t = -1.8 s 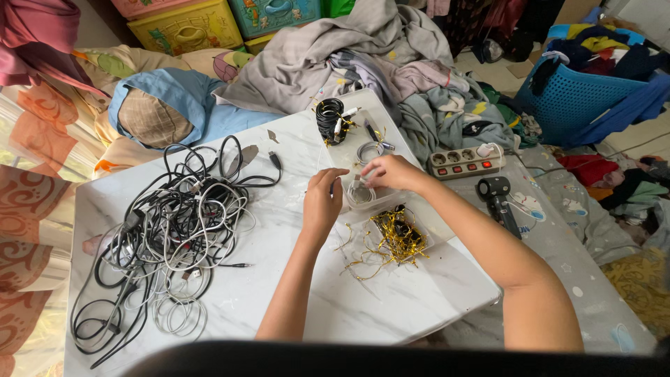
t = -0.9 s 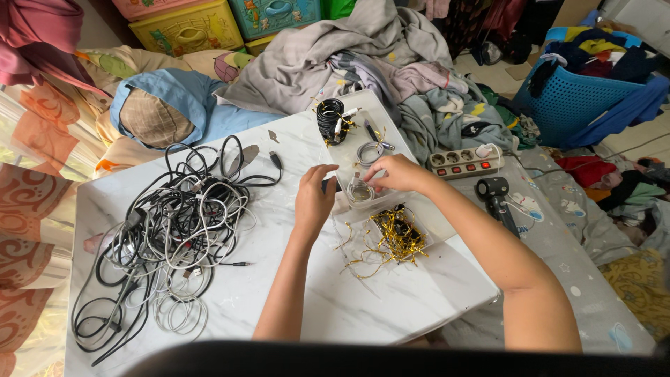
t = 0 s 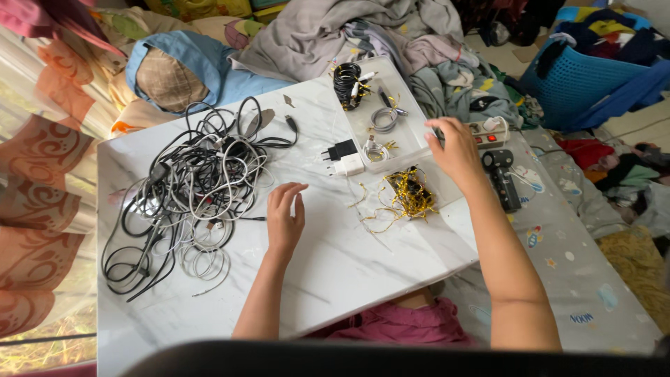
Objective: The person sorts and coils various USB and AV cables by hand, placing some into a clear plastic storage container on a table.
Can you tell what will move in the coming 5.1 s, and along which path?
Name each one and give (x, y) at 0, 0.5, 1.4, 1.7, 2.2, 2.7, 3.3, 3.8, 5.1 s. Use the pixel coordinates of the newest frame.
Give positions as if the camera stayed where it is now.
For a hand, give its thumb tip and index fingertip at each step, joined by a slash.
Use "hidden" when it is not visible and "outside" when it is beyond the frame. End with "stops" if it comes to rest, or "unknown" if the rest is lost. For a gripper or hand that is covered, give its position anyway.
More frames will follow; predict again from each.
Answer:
clear plastic storage container: (385, 113) (385, 113) (385, 113) (386, 114) (409, 170) stops
small clear box of gold twist ties: (411, 193) (407, 195) (314, 232) (311, 235) (311, 235) (311, 235) (312, 237) (308, 241) (351, 219)
small coiled white cable: (377, 151) (377, 151) (377, 151) (374, 152) (399, 209) stops
left hand: (299, 195)/(304, 186) (387, 241)/(368, 200) (284, 254)/(283, 238) (281, 256)/(280, 241) (279, 257)/(279, 242) (278, 259)/(278, 247) (276, 259)/(279, 244) (277, 260)/(282, 239) (315, 237)/(322, 226)
right hand: (427, 136)/(428, 123) (450, 188)/(461, 172) (362, 222)/(374, 199) (395, 175)/(397, 155) (431, 228)/(422, 220) (419, 232)/(418, 213) (347, 268)/(351, 254) (330, 274)/(337, 237) (380, 238)/(381, 213)

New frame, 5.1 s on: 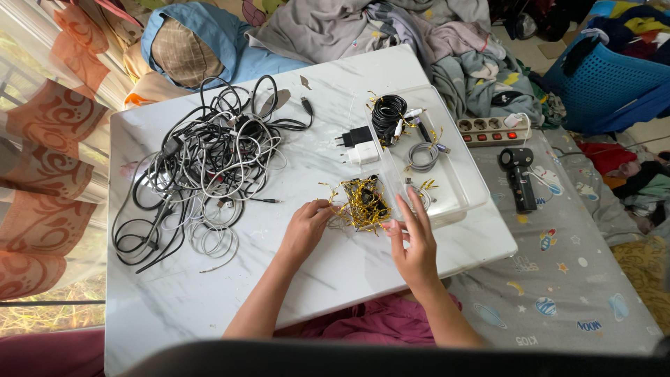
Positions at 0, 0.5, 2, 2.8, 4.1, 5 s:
small clear box of gold twist ties: (365, 202) (366, 201) (371, 203) (381, 204) (359, 214) (361, 214)
left hand: (328, 217)/(335, 207) (322, 218)/(328, 208) (344, 197)/(345, 193) (373, 182)/(367, 168) (295, 190)/(299, 173) (316, 229)/(318, 230)
right hand: (395, 222)/(399, 197) (412, 226)/(413, 223) (434, 163)/(448, 161) (437, 158)/(450, 154) (386, 186)/(381, 173) (407, 146)/(407, 139)

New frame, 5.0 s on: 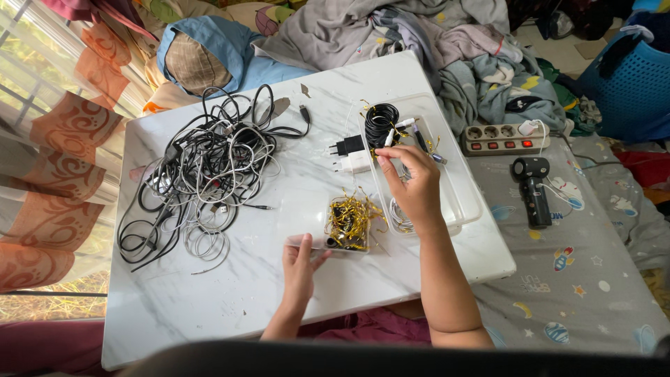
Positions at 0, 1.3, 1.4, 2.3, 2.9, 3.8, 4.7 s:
small clear box of gold twist ties: (349, 223) (360, 206) (358, 209) (197, 242) stops
off-white USB cable with black-taped end: (236, 170) (236, 170) (236, 170) (264, 186) (233, 161) (254, 224) (315, 193)
left hand: (307, 237)/(309, 238) (317, 235)/(334, 236) (317, 236)/(335, 237) (193, 177)/(198, 170) (209, 180)/(193, 146) (110, 150)/(142, 150) (217, 179)/(221, 160)
right hand: (383, 157)/(382, 150) (375, 188)/(378, 174) (373, 187)/(378, 176) (256, 204)/(248, 197) (189, 167)/(174, 153) (298, 121)/(295, 113) (237, 120)/(224, 114)

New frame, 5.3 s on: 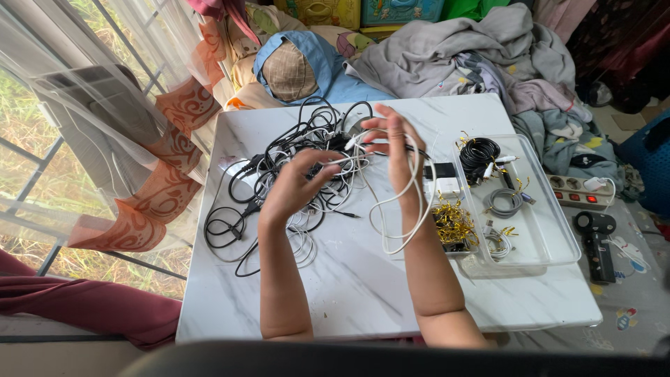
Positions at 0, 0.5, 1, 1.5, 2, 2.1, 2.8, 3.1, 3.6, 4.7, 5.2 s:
off-white USB cable with black-taped end: (393, 199) (399, 195) (357, 211) (339, 192) (350, 176) (345, 182) (326, 176) (300, 200) (294, 206) (320, 212) (339, 193)
left hand: (335, 171)/(338, 159) (316, 155)/(320, 140) (350, 210)/(349, 169) (299, 166)/(294, 141) (330, 209)/(314, 184) (326, 182)/(301, 155) (262, 152)/(274, 140) (260, 149)/(267, 135) (267, 153)/(272, 138) (294, 156)/(292, 144) (328, 171)/(341, 164)
right hand: (396, 117)/(377, 107) (368, 139)/(354, 121) (358, 179)/(338, 133) (337, 179)/(330, 174) (368, 144)/(358, 139) (367, 148)/(356, 144) (347, 171)/(354, 144) (323, 245)/(335, 233) (297, 223)/(327, 227) (348, 263)/(344, 246) (343, 185)/(337, 182)

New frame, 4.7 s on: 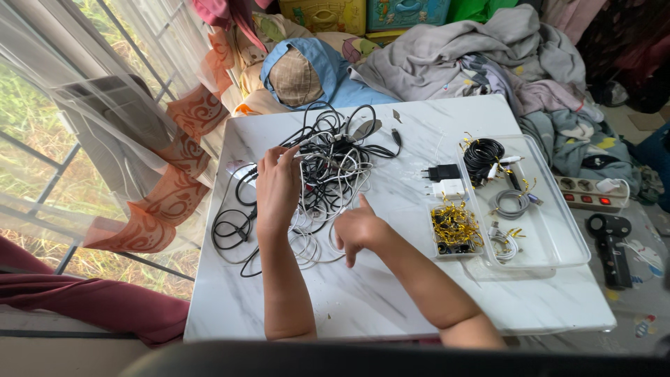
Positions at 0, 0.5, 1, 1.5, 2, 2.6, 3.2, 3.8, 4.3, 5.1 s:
off-white USB cable with black-taped end: (325, 215) (342, 197) (317, 200) (343, 227) (391, 196) (374, 206) (361, 215) (344, 212) (373, 214) (344, 208)
left hand: (298, 160)/(296, 149) (329, 174)/(343, 167) (262, 163)/(293, 133) (331, 165)/(352, 142) (380, 208)/(404, 231) (368, 210)/(407, 212) (338, 184)/(372, 163) (323, 173)/(349, 144) (373, 229)/(391, 247) (315, 159)/(327, 127)
right hand: (352, 265)/(348, 249) (345, 187)/(339, 185) (330, 199)/(321, 190) (361, 245)/(359, 234) (410, 184)/(397, 178) (383, 183)/(367, 183) (365, 182)/(360, 180) (364, 243)/(363, 241) (387, 216)/(386, 201) (382, 242)/(370, 232)

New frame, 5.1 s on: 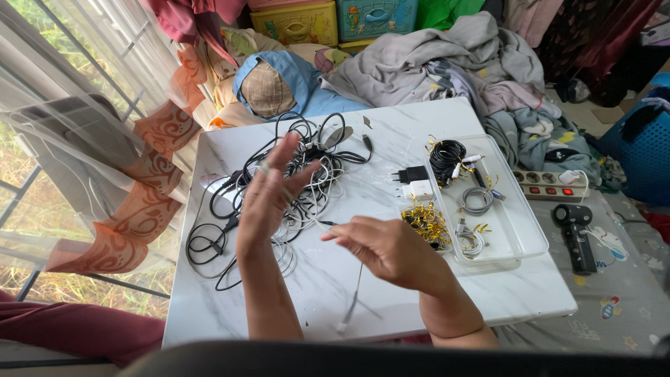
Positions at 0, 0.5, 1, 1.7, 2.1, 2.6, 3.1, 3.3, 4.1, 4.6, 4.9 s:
off-white USB cable with black-taped end: (304, 215) (332, 200) (215, 195) (380, 237) (311, 197) (346, 196) (340, 195) (325, 187) (330, 190) (347, 217) (360, 205)
left hand: (274, 169)/(285, 137) (329, 214)/(365, 208) (168, 175)/(174, 139) (378, 248)/(417, 245) (298, 185)/(317, 156) (362, 207)/(369, 165) (331, 204)/(359, 213) (306, 190)/(332, 192) (322, 200)/(336, 208) (323, 207)/(344, 226) (342, 205)/(350, 224)
right hand: (341, 245)/(329, 237) (353, 182)/(348, 181) (333, 255)/(327, 253) (412, 193)/(403, 194) (373, 256)/(363, 245) (375, 265)/(365, 255) (360, 199)/(347, 182) (345, 209)/(332, 176) (352, 211)/(344, 170) (365, 220)/(345, 197) (365, 216)/(355, 177)

